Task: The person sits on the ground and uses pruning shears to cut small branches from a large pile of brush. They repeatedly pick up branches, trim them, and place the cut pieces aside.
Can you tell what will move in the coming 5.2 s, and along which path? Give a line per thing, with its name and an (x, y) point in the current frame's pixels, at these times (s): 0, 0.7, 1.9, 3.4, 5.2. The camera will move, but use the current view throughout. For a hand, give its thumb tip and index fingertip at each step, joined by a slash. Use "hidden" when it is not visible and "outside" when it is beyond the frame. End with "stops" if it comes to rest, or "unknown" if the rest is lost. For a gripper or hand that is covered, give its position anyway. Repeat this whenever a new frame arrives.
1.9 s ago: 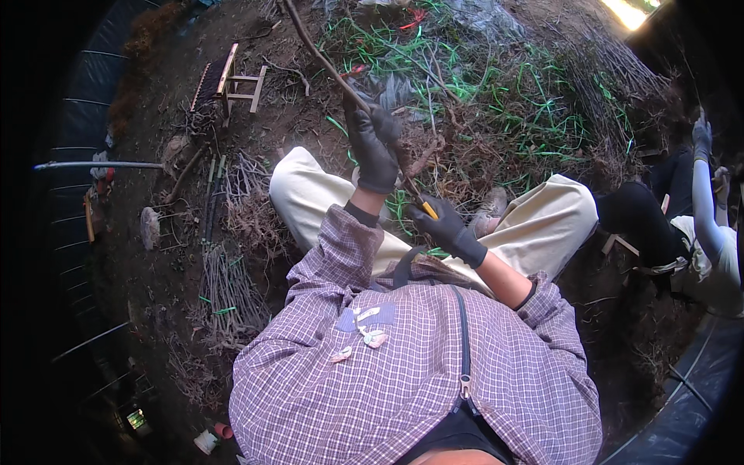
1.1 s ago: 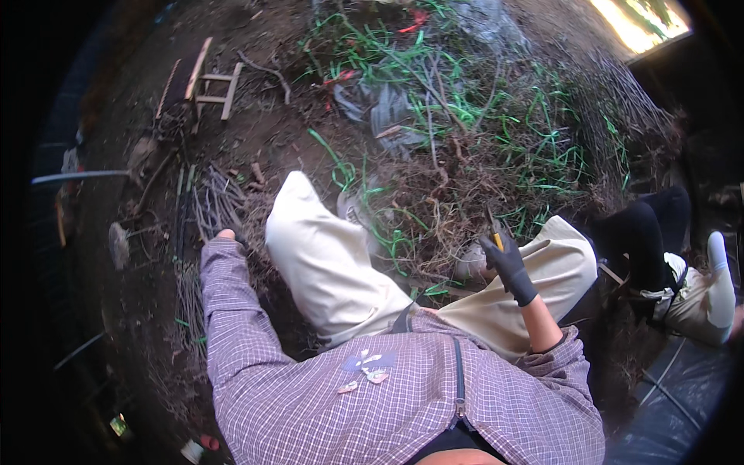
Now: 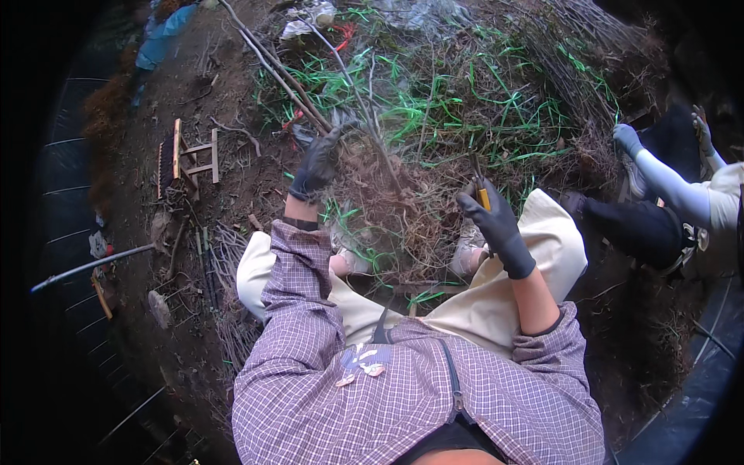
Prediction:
yellow-handled pruning shears: (481, 192) (466, 183) (443, 256) (440, 245) (460, 250)
three-pronged sapling with roots: (320, 123) (247, 189) (315, 150) (308, 195) (273, 238)
thin gray single-stem sapling: (360, 102) (408, 105) hidden (393, 138) (393, 138)
left hand: (342, 141)/(351, 123) (258, 178)/(268, 175) (330, 146)/(340, 143) (304, 205)/(316, 201) (301, 250)/(303, 230)
right hand: (458, 198)/(465, 197) (441, 192)/(445, 186) (428, 264)/(427, 256) (430, 231)/(423, 237) (423, 267)/(431, 246)

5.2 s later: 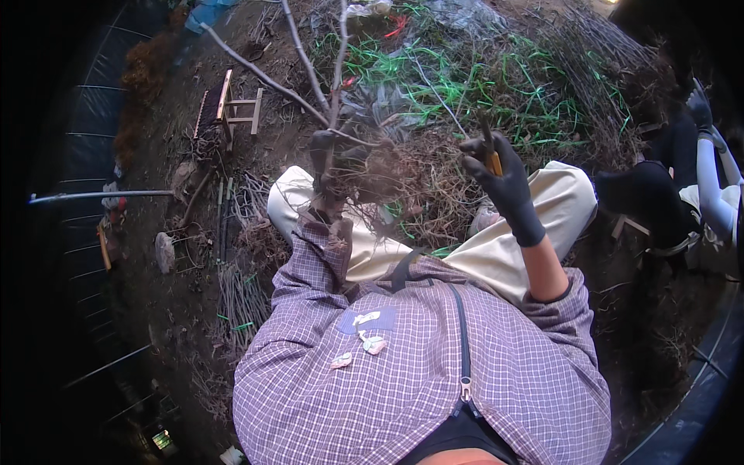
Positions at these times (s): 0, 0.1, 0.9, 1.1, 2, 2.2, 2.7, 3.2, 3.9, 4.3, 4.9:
yellow-handled pruning shears: (492, 153) (466, 147) (469, 131) (456, 132) (493, 215) (475, 176) (464, 179) (469, 173) (429, 147) (432, 55) (529, 69)
three-pronged sapling with roots: (331, 128) (347, 131) (380, 133) (381, 134) (285, 113) (299, 111) (347, 110) (335, 119) (218, 184) (328, 207) (322, 214)
left hand: (355, 142)/(359, 129) (368, 140)/(375, 128) (377, 144)/(399, 125) (388, 143)/(401, 133) (289, 113)/(292, 111) (301, 109)/(307, 105) (353, 110)/(353, 110) (353, 117)/(351, 105) (237, 186)/(235, 175) (334, 227)/(336, 205) (324, 238)/(321, 209)
right hand: (460, 164)/(467, 150) (445, 160)/(450, 149) (444, 138)/(456, 131) (437, 147)/(446, 140) (493, 227)/(499, 210) (465, 194)/(467, 172) (455, 187)/(457, 179) (448, 181)/(465, 168) (414, 157)/(423, 140) (414, 64)/(436, 44) (507, 66)/(519, 64)

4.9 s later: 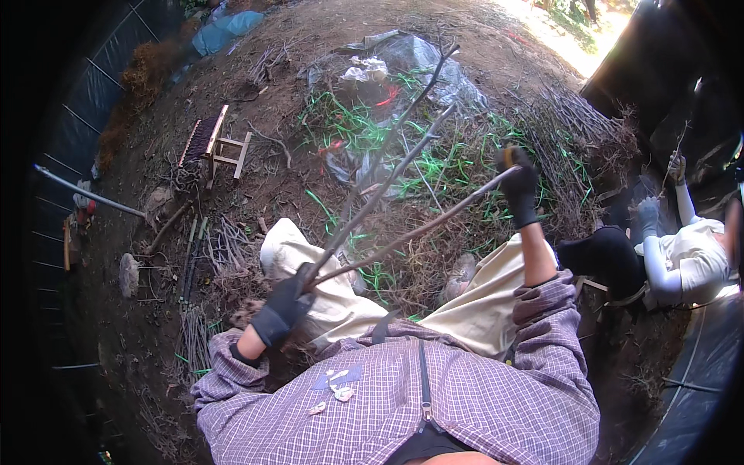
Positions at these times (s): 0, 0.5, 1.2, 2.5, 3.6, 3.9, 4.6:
yellow-handled pruning shears: (508, 157) (482, 133) (462, 216) (452, 174) (460, 164) (508, 201) (434, 219)
three-pronged sapling with roots: (314, 274) (308, 278) (222, 279) hidden hidden hidden hidden
two-pronged sapling with roots: hidden hidden hidden (430, 172) (432, 173) (319, 148) (303, 163)
left hand: (315, 297)/(313, 269) (297, 293)/(297, 272) (207, 289)/(201, 285) (427, 190)/(438, 177) (434, 180)/(443, 175) (327, 149)/(336, 147) (326, 158)/(340, 154)
right hand: (490, 154)/(500, 152) (480, 135)/(489, 123) (457, 220)/(464, 211) (432, 190)/(439, 181) (444, 165)/(454, 162) (484, 201)/(486, 192) (425, 227)/(422, 236)

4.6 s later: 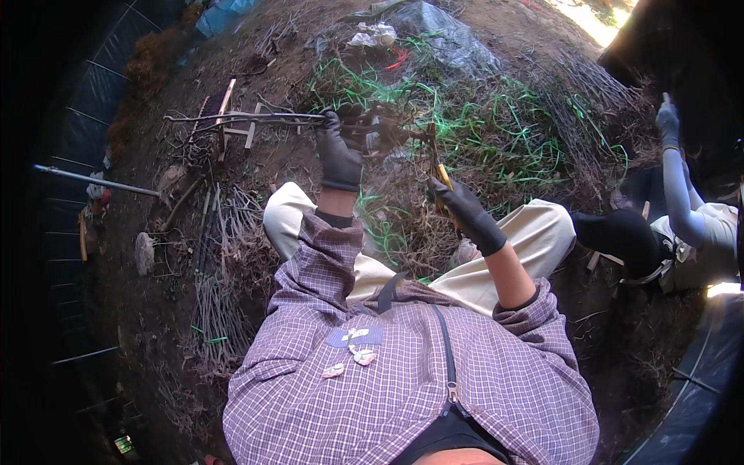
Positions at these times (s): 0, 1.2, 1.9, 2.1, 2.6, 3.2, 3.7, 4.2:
yellow-handled pruning shears: (441, 172) (468, 182) (482, 191) (455, 201) (486, 96) (543, 74) (554, 74) (495, 172)
two-pronged sapling with roots: (305, 119) (334, 102) (368, 105) (371, 112) (439, 131) (455, 140) (454, 145) (179, 231)
left hand: (327, 112)/(342, 108) (353, 114)/(365, 111) (387, 119)/(388, 121) (388, 127)/(390, 127) (423, 187)/(422, 184) (416, 210)/(419, 199) (412, 224)/(418, 219) (188, 225)/(193, 230)
right hand: (431, 180)/(429, 190) (459, 192)/(472, 180) (468, 196)/(480, 186) (455, 202)/(465, 190) (492, 86)/(467, 103) (549, 62)/(531, 73) (551, 68)/(540, 66) (483, 161)/(485, 169)

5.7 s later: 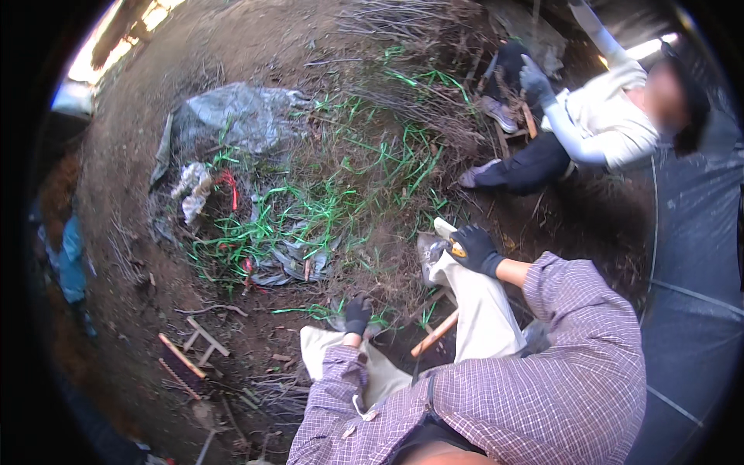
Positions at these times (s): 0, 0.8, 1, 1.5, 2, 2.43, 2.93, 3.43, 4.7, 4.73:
yellow-handled pruning shears: (451, 246) (619, 273) (639, 298) (663, 260) (656, 241) (635, 238) (630, 248) (670, 249) (652, 230) (653, 231)
green-tied sapling bundle with thick roots: hidden hidden hidden (620, 229) (620, 229) (620, 229) (619, 224) (637, 248) (657, 248) (658, 248)
sapling bundle with two green ties: hidden hidden hidden (646, 212) (646, 212) (646, 212) (646, 212) (646, 212) (633, 196) (636, 194)
left hand: (370, 300)/(368, 297) (604, 320)/(596, 308) (609, 322)/(611, 303) (641, 274)/(637, 271) (656, 249)/(653, 249) (637, 245)/(632, 243) (630, 251)/(628, 252) (669, 251)/(670, 245) (653, 240)/(655, 233) (653, 240)/(656, 233)
right hand: (452, 252)/(451, 235) (627, 259)/(608, 265) (648, 284)/(637, 283) (663, 259)/(661, 259) (657, 290)/(656, 290) (640, 240)/(648, 233) (631, 228)/(635, 220) (641, 246)/(643, 242) (654, 221)/(656, 219) (658, 218)/(660, 216)

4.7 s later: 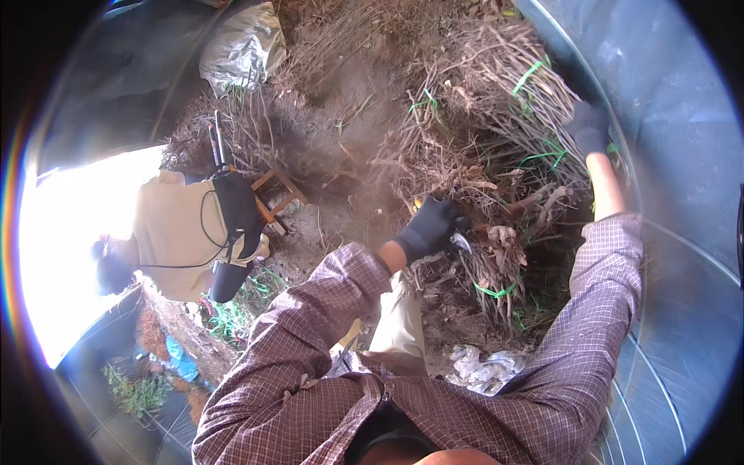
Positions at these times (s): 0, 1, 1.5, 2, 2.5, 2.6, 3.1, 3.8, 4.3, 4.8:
yellow-handled pruning shears: (445, 228) (287, 405) (232, 419) (255, 446) (288, 461) (285, 462) (227, 395) (283, 356) (305, 349) (368, 272)
green-tied sapling bundle with thick roots: (488, 256) (302, 420) (201, 417) (217, 439) (234, 433) (230, 434) (185, 384) (200, 342) hidden hidden
sapling bundle with two green ties: (523, 84) (556, 201) (414, 264) (279, 269) (209, 287) (214, 297) (235, 298) (235, 298) hidden hidden
loose green-tied sapling bundle: (481, 230) (481, 230) (481, 230) (481, 230) (481, 230) (481, 230) (481, 230) (481, 230) (475, 217) (483, 249)
left hand: (457, 246)/(469, 222) (313, 418)/(310, 408) (240, 420)/(233, 415) (252, 438)/(250, 437) (274, 455)/(275, 458) (270, 456)/(272, 455) (216, 396)/(219, 393) (289, 346)/(295, 341) (320, 352)/(325, 347) (375, 273)/(378, 261)
right hand: (565, 126)/(576, 115) (604, 385)/(636, 361) (362, 463)/(327, 450) (183, 379)/(180, 376) (147, 379)/(147, 384) (158, 378)/(158, 383) (223, 352)/(220, 346) (490, 266)/(496, 266) (499, 205)/(510, 209) (485, 273)/(505, 266)

